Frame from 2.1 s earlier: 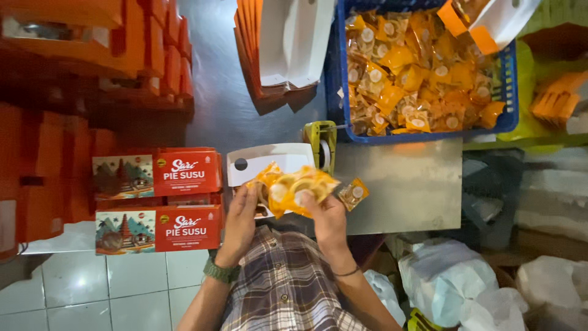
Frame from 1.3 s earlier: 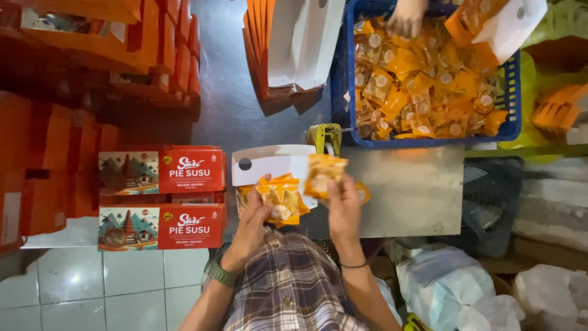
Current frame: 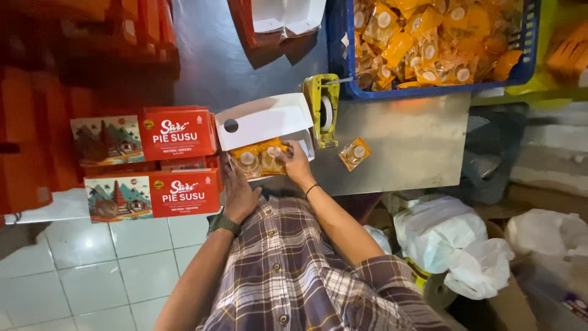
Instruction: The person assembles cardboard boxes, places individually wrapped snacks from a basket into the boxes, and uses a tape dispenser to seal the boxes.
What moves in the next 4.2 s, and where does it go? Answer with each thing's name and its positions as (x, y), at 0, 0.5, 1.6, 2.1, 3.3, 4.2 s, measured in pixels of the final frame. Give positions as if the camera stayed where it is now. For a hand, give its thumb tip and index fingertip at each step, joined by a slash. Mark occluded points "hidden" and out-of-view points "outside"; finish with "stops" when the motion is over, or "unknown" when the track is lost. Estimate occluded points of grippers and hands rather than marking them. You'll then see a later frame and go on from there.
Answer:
bunch of orange wrapped snacks: (273, 156) (270, 157) (277, 169) stops
bunch of orange wrapped snacks: hidden hidden (408, 50) (407, 49) (326, 132) (279, 150)
left hand: (262, 194)/(235, 167) (263, 190)/(240, 159) (249, 193)/(246, 183) (249, 193)/(247, 182) (261, 146)/(276, 132) (248, 145)/(244, 135)
right hand: (274, 154)/(285, 144) (275, 168)/(284, 158) (409, 54)/(402, 56) (412, 49)/(407, 58) (345, 143)/(363, 128) (322, 161)/(315, 138)

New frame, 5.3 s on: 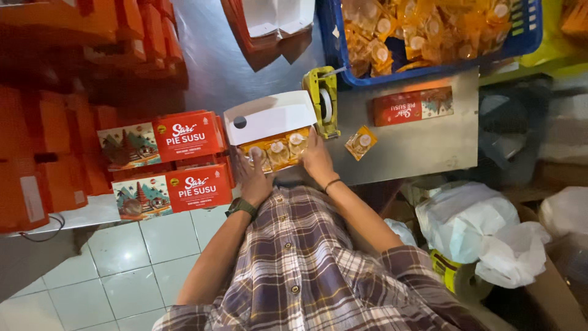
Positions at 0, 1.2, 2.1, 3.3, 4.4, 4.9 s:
red and orange Pie Susu box: (272, 133) (287, 167) (301, 168) (293, 155) (297, 178) (279, 150)
bunch of orange wrapped snacks: (298, 144) (313, 182) (313, 182) hidden hidden hidden
left hand: (276, 178)/(254, 148) (270, 176)/(250, 175) (244, 163)/(271, 170) (264, 158)/(254, 158) (288, 190)/(298, 167) (276, 173)/(275, 155)
right hand: (300, 157)/(309, 135) (314, 180)/(325, 166) (356, 146)/(338, 157) (315, 176)/(329, 151) (311, 192)/(302, 171) (335, 123)/(333, 130)

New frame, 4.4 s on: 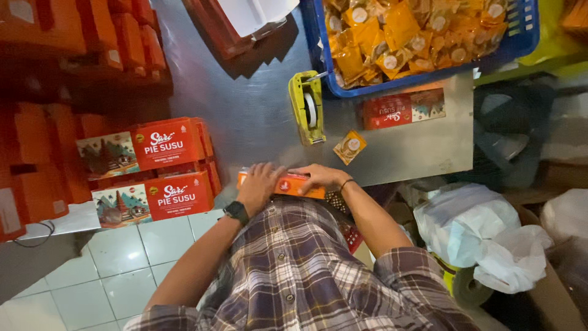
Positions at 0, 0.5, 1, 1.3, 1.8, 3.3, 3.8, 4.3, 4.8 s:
red and orange Pie Susu box: (284, 184) (264, 156) (260, 149) (258, 149) (263, 151) (262, 145) (273, 147) (258, 149) (265, 152)
left hand: (276, 195)/(285, 173) (262, 179)/(260, 160) (262, 166)/(261, 149) (259, 166)/(259, 150) (261, 169)/(259, 171) (255, 173)/(249, 166) (271, 173)/(246, 143) (264, 162)/(265, 151) (268, 164)/(269, 154)
right hand: (296, 198)/(289, 176) (321, 128)/(321, 134) (317, 149)/(319, 152) (316, 159)/(321, 160) (270, 169)/(277, 165) (260, 158)/(264, 158) (282, 159)/(291, 134) (320, 135)/(324, 135) (315, 147)/(315, 149)

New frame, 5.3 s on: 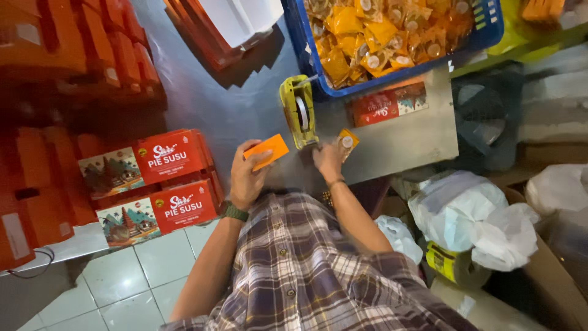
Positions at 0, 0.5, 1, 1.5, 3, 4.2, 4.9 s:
red and orange Pie Susu box: (266, 154) (268, 155) (263, 147) (279, 128) (273, 153) (278, 153) (282, 157)
left hand: (271, 165)/(272, 155) (273, 166)/(274, 155) (266, 157)/(263, 144) (239, 151)/(227, 144) (276, 167)/(275, 157) (273, 176)/(272, 173) (277, 180)/(275, 178)
right hand: (314, 155)/(317, 154) (281, 156)/(292, 138) (284, 147)/(283, 136) (327, 129)/(325, 116) (311, 149)/(315, 151) (275, 166)/(296, 135) (287, 152)/(281, 152)

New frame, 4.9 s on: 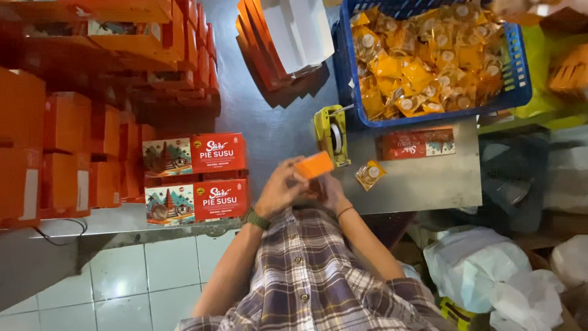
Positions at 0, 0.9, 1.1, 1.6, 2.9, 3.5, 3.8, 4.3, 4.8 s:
red and orange Pie Susu box: (313, 170) (194, 149) (182, 163) (178, 163) (174, 177) stops
red and orange Pie Susu box: (417, 143) (417, 143) (417, 143) (417, 143) (370, 183) (314, 188) (303, 186) (300, 183) (298, 176)
left hand: (309, 187)/(307, 185) (222, 174)/(182, 150) (207, 186)/(167, 163) (199, 184)/(163, 163) (319, 186)/(328, 160) (307, 201)/(317, 189) (298, 199)/(304, 187) (294, 199)/(302, 187) (296, 195)/(297, 182)
right hand: (318, 167)/(312, 167) (266, 169)/(255, 133) (291, 174)/(284, 166) (416, 173)/(427, 180) (382, 207)/(370, 179) (371, 178)/(377, 171) (355, 186)/(375, 172) (382, 174)/(381, 177) (385, 140)/(388, 138)

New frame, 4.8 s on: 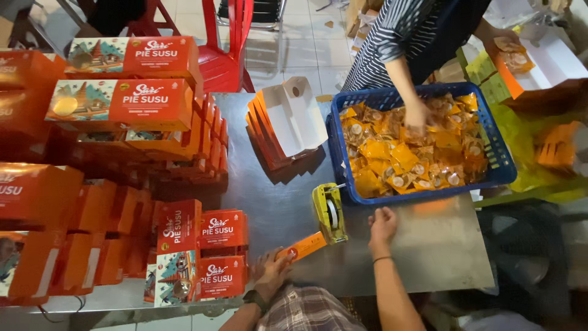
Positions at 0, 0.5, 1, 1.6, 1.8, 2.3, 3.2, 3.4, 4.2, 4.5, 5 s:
red and orange Pie Susu box: (296, 250) (296, 251) (296, 251) (296, 249) (296, 250) (298, 250) (300, 247) (299, 249) (298, 248) (310, 241) (300, 238)
left hand: (294, 270)/(295, 256) (293, 266)/(295, 258) (293, 265)/(291, 252) (294, 264)/(288, 250) (291, 261)/(291, 251) (291, 267)/(293, 257) (287, 267)/(287, 254) (294, 264)/(285, 253) (285, 268)/(277, 259) (297, 262)/(280, 235) (299, 253)/(302, 247)
right hand: (379, 215)/(383, 213) (336, 232)/(341, 233) (340, 246)/(337, 253) (342, 245)/(343, 250) (340, 257)/(344, 263) (306, 267)/(310, 266) (293, 257)/(297, 265) (294, 258)/(295, 262) (313, 250)/(320, 232) (317, 247)/(320, 239) (342, 231)/(344, 227)

